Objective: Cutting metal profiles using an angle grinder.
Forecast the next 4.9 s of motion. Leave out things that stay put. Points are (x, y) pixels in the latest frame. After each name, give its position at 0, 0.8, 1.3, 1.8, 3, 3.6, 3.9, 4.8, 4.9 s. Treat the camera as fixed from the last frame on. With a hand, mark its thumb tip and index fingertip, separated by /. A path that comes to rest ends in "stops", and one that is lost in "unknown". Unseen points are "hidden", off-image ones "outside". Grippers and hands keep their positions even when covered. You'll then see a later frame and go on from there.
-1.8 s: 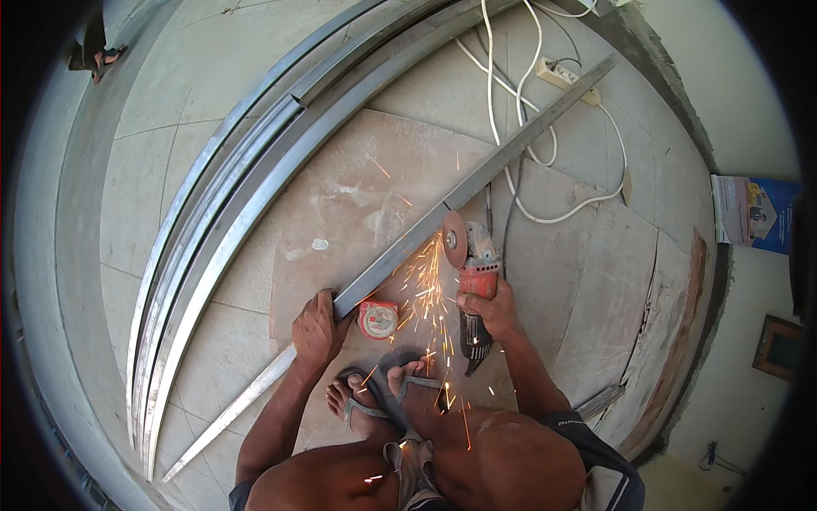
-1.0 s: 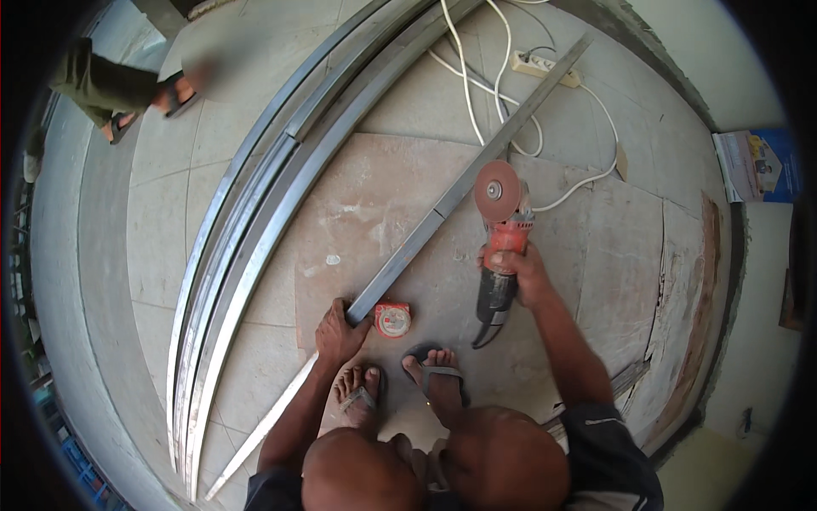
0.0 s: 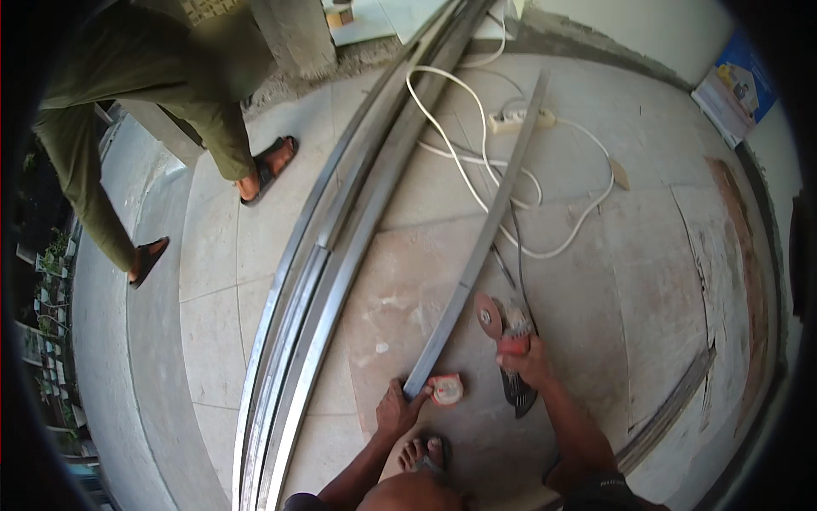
red and black angle grinder: (513, 345) (503, 340) (504, 341) (512, 340) (535, 307) (515, 298) (516, 297) (520, 302) (519, 303)
left hand: (431, 390)/(401, 386) (429, 391)/(402, 391) (429, 391)/(402, 390) (421, 389)/(401, 388) (407, 378)/(412, 387) stops
right hand: (500, 360)/(505, 346) (489, 357)/(497, 345) (489, 355)/(499, 346) (497, 358)/(504, 348) (536, 334)/(531, 313) (515, 321)/(510, 300) (516, 320)/(506, 294) (519, 325)/(513, 298) (519, 326)/(512, 299)

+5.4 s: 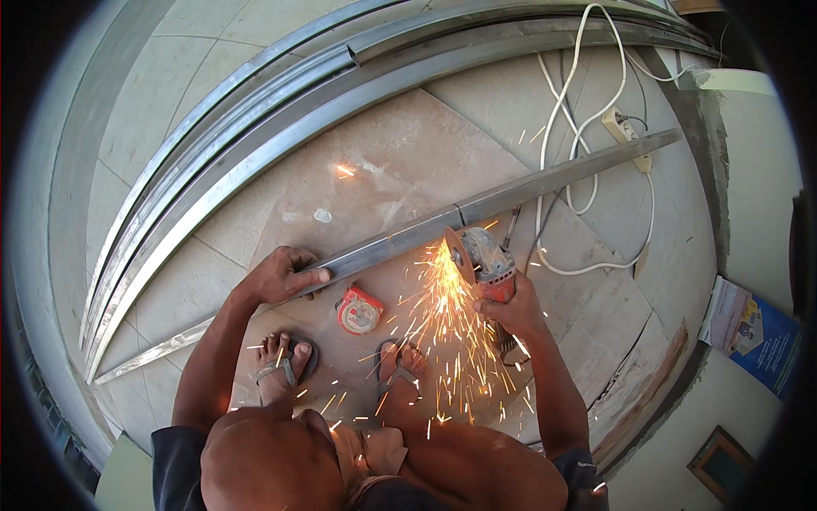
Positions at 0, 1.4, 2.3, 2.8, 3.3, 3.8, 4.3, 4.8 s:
red and black angle grinder: (495, 284) (500, 284) (497, 287) (500, 286) (502, 281) (513, 282) (517, 288) (517, 295)
left hand: (329, 277)/(319, 282) (332, 278)/(324, 280) (331, 280)/(319, 281) (332, 281)/(321, 282) (337, 290)/(323, 283) (342, 287)/(329, 283) stops
right hand: (475, 306)/(487, 273) (479, 306)/(490, 272) (479, 310)/(489, 272) (480, 308)/(491, 274) (481, 302)/(493, 272) (488, 306)/(499, 283) (490, 305)/(504, 281) (494, 313)/(506, 293)

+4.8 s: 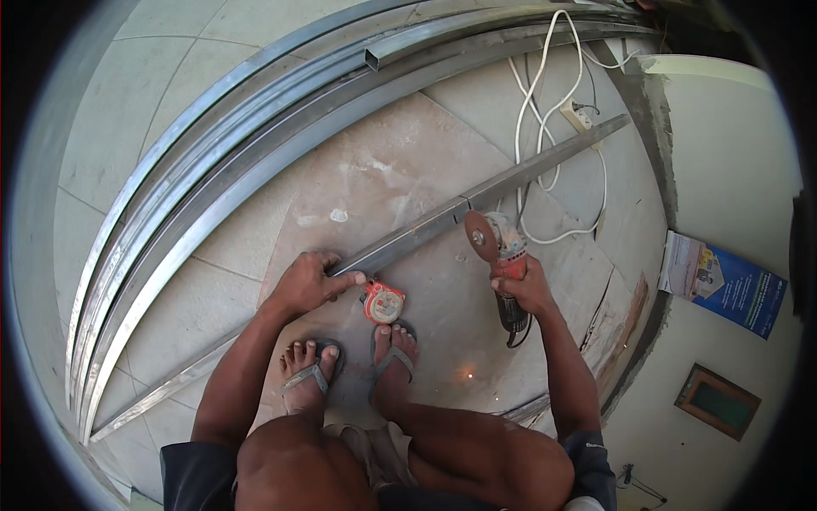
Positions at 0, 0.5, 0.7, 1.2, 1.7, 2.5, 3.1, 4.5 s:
red and black angle grinder: (509, 266) (509, 264) (503, 264) (498, 261) (498, 257) stops
right hand: (493, 283)/(498, 266) (493, 282)/(499, 266) (490, 283)/(494, 265) (484, 281)/(487, 259) (482, 275)/(486, 255) stops

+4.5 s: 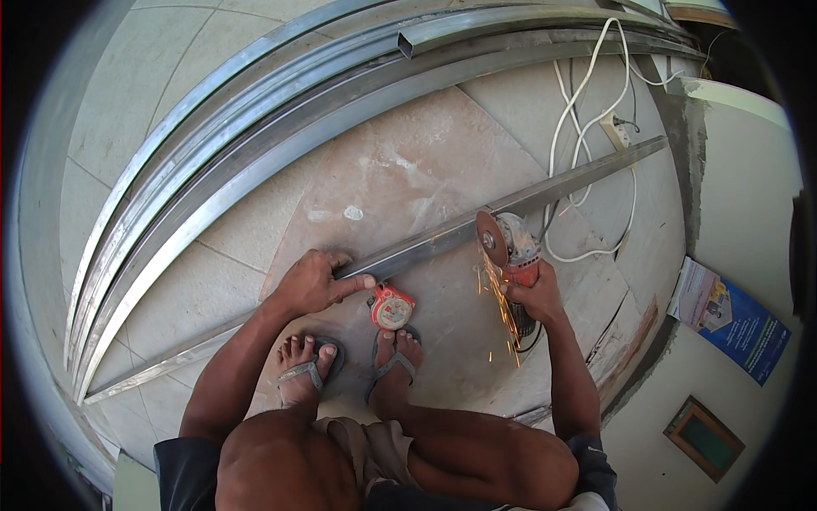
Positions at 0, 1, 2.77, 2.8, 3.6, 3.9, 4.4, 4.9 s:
red and black angle grinder: (520, 270) (519, 272) (502, 287) (501, 288) (508, 287) stops
long square metal tube: (439, 238) (442, 238) (484, 229) stops
left hand: (374, 283)/(348, 281) (376, 283)/(349, 281) (413, 277)/(381, 259) stops
right hand: (502, 287)/(510, 264) (502, 289)/(511, 267) (484, 290)/(489, 285) (484, 289)/(489, 284) (489, 287)/(495, 279) stops

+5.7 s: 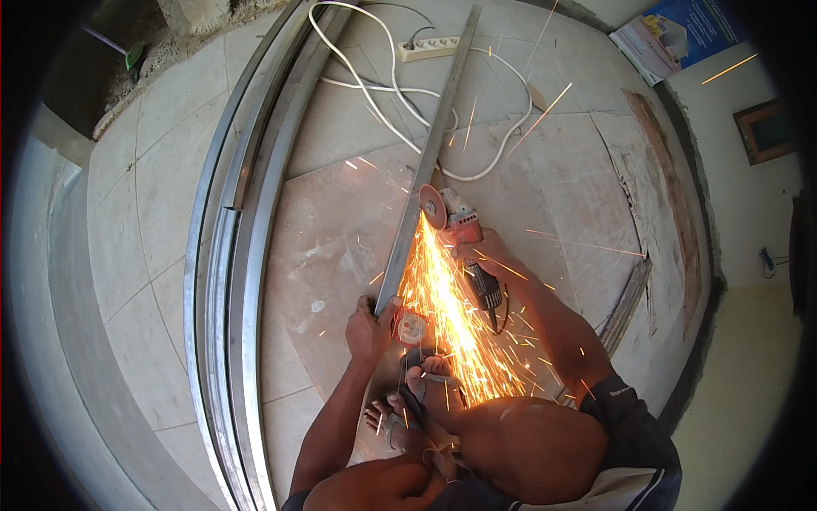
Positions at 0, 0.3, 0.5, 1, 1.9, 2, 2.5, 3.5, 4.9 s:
red and black angle grinder: (465, 234) (471, 227) (468, 231) (471, 231) (464, 225) (468, 225) (468, 225) (468, 222) (467, 216)

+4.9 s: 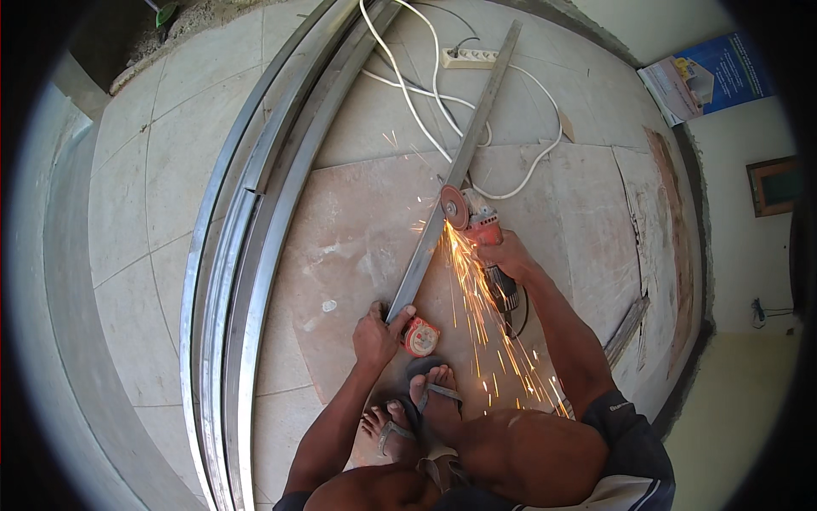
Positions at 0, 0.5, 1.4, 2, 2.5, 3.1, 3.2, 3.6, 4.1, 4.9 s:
red and black angle grinder: (485, 234) (485, 234) (488, 251) (491, 249) (488, 246) (487, 245) (490, 243) (486, 242) (487, 235) (484, 234)
right hand: (474, 253)/(472, 243) (474, 251)/(474, 241) (475, 269)/(480, 259) (477, 269)/(477, 253) (476, 267)/(476, 247) (478, 264)/(479, 253) (477, 264)/(479, 253) (476, 258)/(479, 252) (475, 252)/(475, 237) (469, 252)/(474, 242)

